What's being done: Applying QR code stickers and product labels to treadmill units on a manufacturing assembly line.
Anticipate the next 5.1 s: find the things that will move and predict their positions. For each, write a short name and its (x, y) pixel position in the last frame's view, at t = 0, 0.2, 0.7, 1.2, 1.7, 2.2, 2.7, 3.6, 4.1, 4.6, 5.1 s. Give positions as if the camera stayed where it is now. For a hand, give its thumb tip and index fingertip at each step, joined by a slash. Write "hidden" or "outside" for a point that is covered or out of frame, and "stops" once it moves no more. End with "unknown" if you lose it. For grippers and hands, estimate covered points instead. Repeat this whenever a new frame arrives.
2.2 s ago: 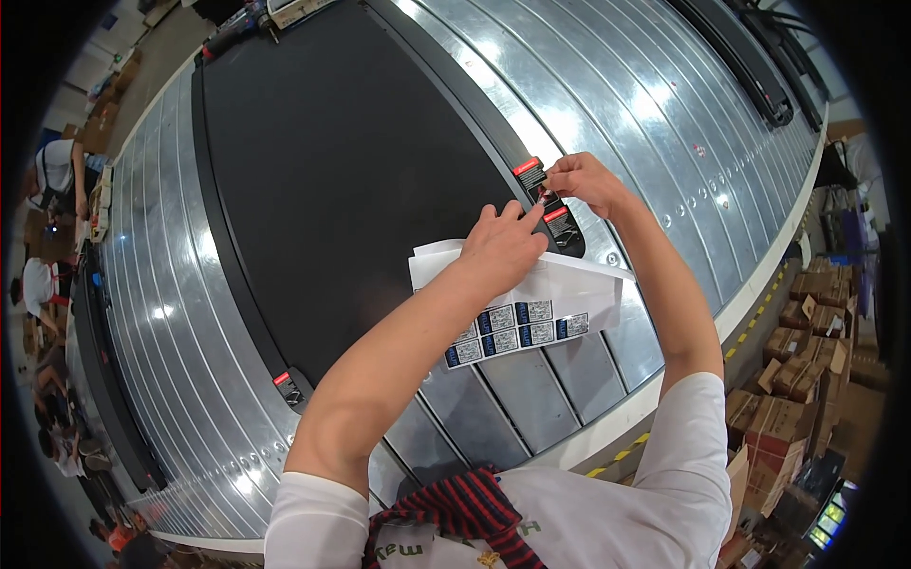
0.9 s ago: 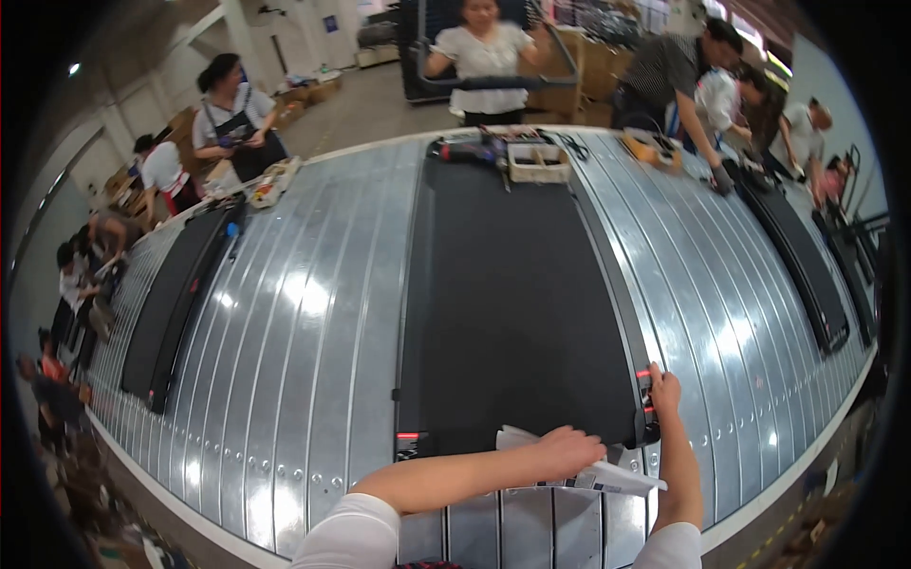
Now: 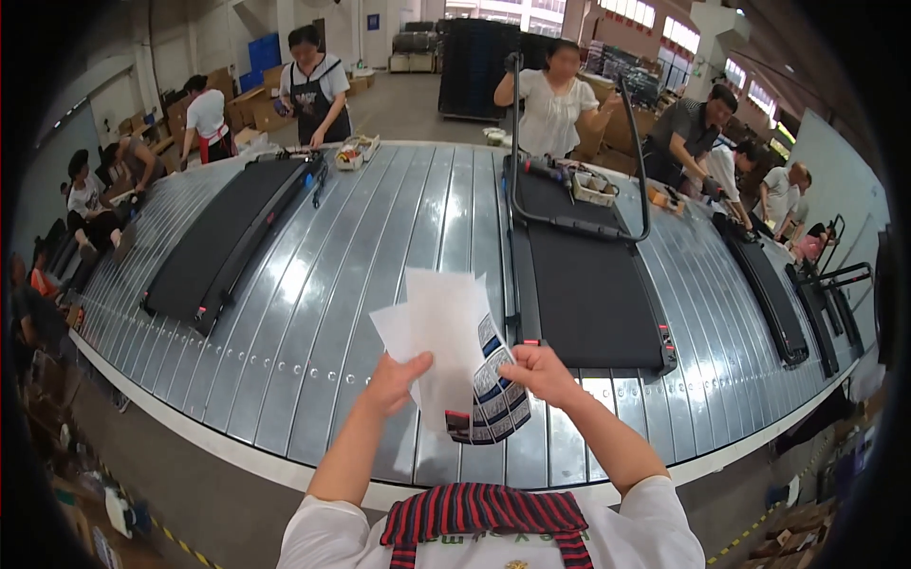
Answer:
white sticker sheets: (453, 356) (435, 364) (432, 396) (404, 400) (395, 401) (469, 383) (549, 388) (481, 399) (488, 376) (493, 370) (498, 362)
QR code sticker: hidden hidden hidden hidden hidden (534, 370) (548, 398) (550, 325) (536, 322) stops
red and black warning label: (458, 424) (447, 435) hidden hidden hidden (481, 441) (521, 437) hidden hidden hidden hidden
left hand: (429, 356)/(428, 332) (412, 372)/(422, 342) (417, 395)/(450, 365) (401, 396)/(426, 362) (373, 401)/(407, 362) (474, 373)/(472, 367) (550, 391)/(548, 379) (493, 390)/(495, 391) (507, 365)/(507, 367) (508, 361)/(510, 364) (512, 353)/(514, 353)
right hand: (501, 370)/(495, 366) (495, 356)/(507, 336) (464, 394)/(470, 371) (440, 396)/(440, 387) (443, 398)/(440, 397) (548, 374)/(547, 374) (564, 387)/(563, 383) (554, 331)/(557, 336) (542, 330)/(544, 333) stops

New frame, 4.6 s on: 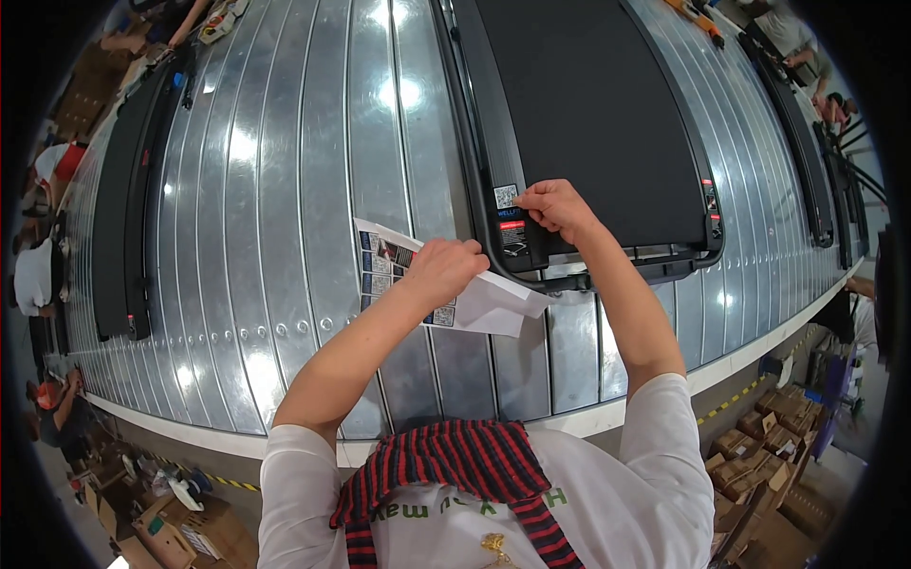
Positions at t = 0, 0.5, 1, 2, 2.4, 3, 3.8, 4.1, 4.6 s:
white sticker sheets: (447, 287) (452, 277) (454, 278) (352, 419) (321, 446) (211, 518) (147, 476) (119, 439) (88, 382)
QR code sticker: (507, 201) (508, 198) (508, 198) (538, 208) (538, 208) hidden hidden hidden hidden
red and black warning label: hidden hidden (402, 242) (371, 476) (365, 497) (257, 544) (159, 476) (123, 440) (98, 394)
left hand: (469, 269)/(472, 272) (473, 258)/(477, 256) (477, 252)/(478, 251) (314, 444)/(299, 412) (286, 460)/(267, 428) (206, 530)/(202, 513) (152, 484)/(154, 474) (125, 445)/(129, 437) (93, 394)/(99, 383)
right hand: (519, 201)/(523, 206) (520, 198)/(523, 204) (515, 200)/(525, 202) (429, 331)/(407, 334) (377, 456)/(365, 441) (215, 514)/(214, 507) (147, 474)/(147, 469) (124, 442)/(121, 436) (100, 397)/(96, 389)

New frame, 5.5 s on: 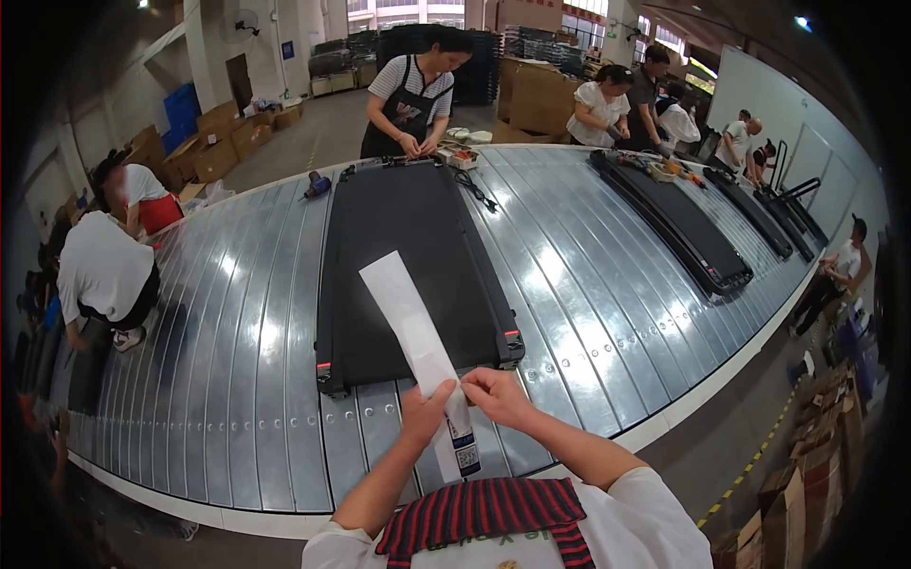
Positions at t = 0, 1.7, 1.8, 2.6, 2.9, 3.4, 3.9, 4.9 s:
white sticker sheets: (430, 363) (494, 401) (501, 414) (496, 367) stops
red and black warning label: hidden (570, 328) (571, 325) (506, 323) (506, 321) stops
left hand: (449, 382)/(453, 386) (477, 411)/(474, 411) (478, 418)/(476, 419) (492, 355)/(495, 353) stops
right hand: (464, 385)/(463, 389) (571, 336)/(570, 335) (573, 328)/(572, 327) (511, 318)/(512, 320) stops

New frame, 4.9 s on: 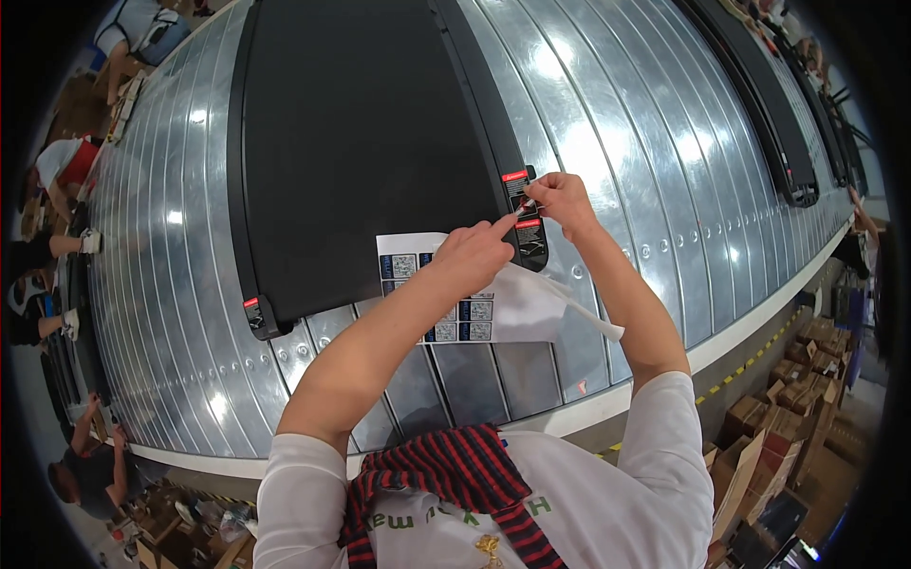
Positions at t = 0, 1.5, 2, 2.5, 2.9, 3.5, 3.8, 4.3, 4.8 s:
white sticker sheets: (487, 296) (485, 293) (485, 295) (479, 297) (418, 263) (227, 374) (210, 387) (189, 405) (170, 417)
red and black warning label: (520, 192) (518, 191) (518, 187) (518, 187) (523, 174) stops
left hand: (493, 266)/(492, 264) (495, 266)/(489, 260) (493, 264)/(493, 260) (491, 263)/(493, 264) (386, 253)/(396, 244) (209, 394)/(219, 369) (213, 418)/(219, 397) (221, 439)/(232, 425) (202, 453)/(207, 436)
right hand: (528, 188)/(530, 190) (529, 183)/(530, 187) (529, 183)/(531, 188) (528, 187)/(557, 167) (535, 157)/(552, 165) (268, 380)/(259, 360) (265, 403)/(252, 382) (243, 459)/(239, 444) (228, 457)/(229, 443)

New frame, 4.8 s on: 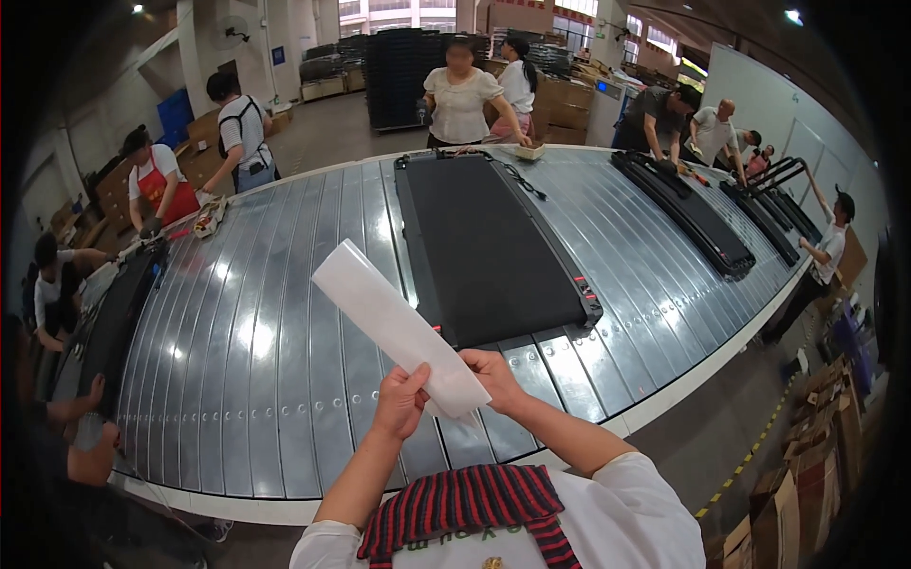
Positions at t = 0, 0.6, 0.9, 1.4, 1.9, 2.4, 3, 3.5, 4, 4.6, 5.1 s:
white sticker sheets: (403, 330) (437, 358) (431, 387) (385, 415) (366, 407) (414, 385) (451, 374) (413, 407) (413, 369) stops
QR code sticker: hidden hidden hidden hidden (344, 462) (391, 442) (539, 306) (451, 315) (429, 316) stops
left hand: (423, 366)/(431, 357) (453, 391)/(450, 381) (447, 412)/(440, 405) (388, 432)/(375, 424) (374, 436)/(370, 427) (413, 425)/(407, 414) (427, 402)/(424, 393) (407, 391)/(411, 390) (414, 357)/(418, 354) stops
right hand: (450, 373)/(445, 370) (470, 393)/(464, 384) (464, 404)/(460, 404) (415, 412)/(417, 408) (375, 436)/(369, 429) (406, 433)/(400, 427) (549, 315)/(550, 313) (461, 317)/(463, 319) (439, 318)/(443, 321) stops

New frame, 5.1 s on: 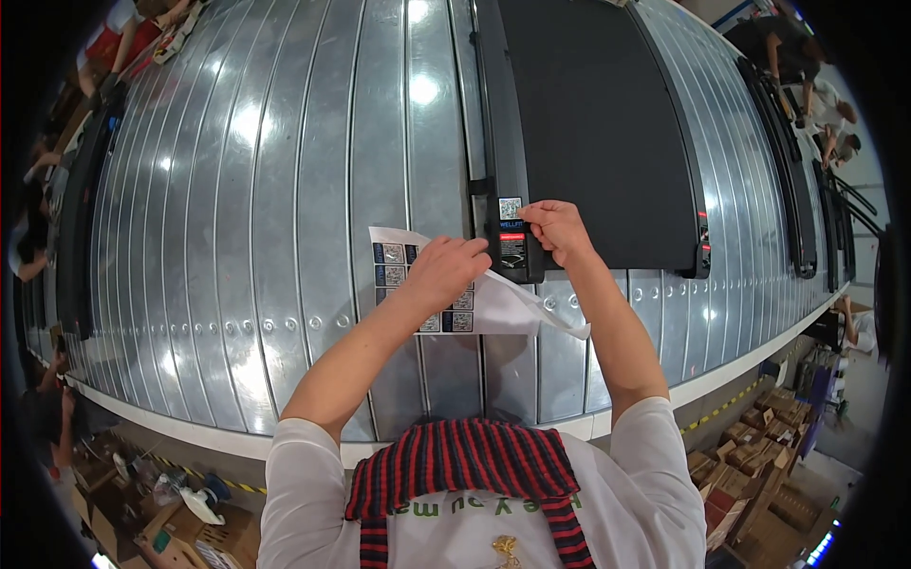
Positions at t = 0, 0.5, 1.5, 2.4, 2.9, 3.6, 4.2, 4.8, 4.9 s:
white sticker sheets: (458, 293) (462, 290) (461, 286) (434, 335) (395, 457) (218, 481) (209, 484) (225, 465) (226, 460)
left hand: (465, 270)/(479, 264) (472, 269)/(477, 265) (479, 261)/(481, 258) (427, 316)/(425, 313) (349, 471)/(350, 454) (234, 510)/(226, 488) (227, 511)/(223, 494) (219, 494)/(219, 477) (214, 490)/(213, 472)
right hand: (521, 212)/(524, 216) (521, 212)/(525, 215) (518, 210)/(520, 215) (509, 233)/(508, 221) (435, 289)/(443, 254) (259, 492)/(256, 482) (247, 504)/(244, 494) (280, 484)/(274, 464) (286, 478)/(281, 460)

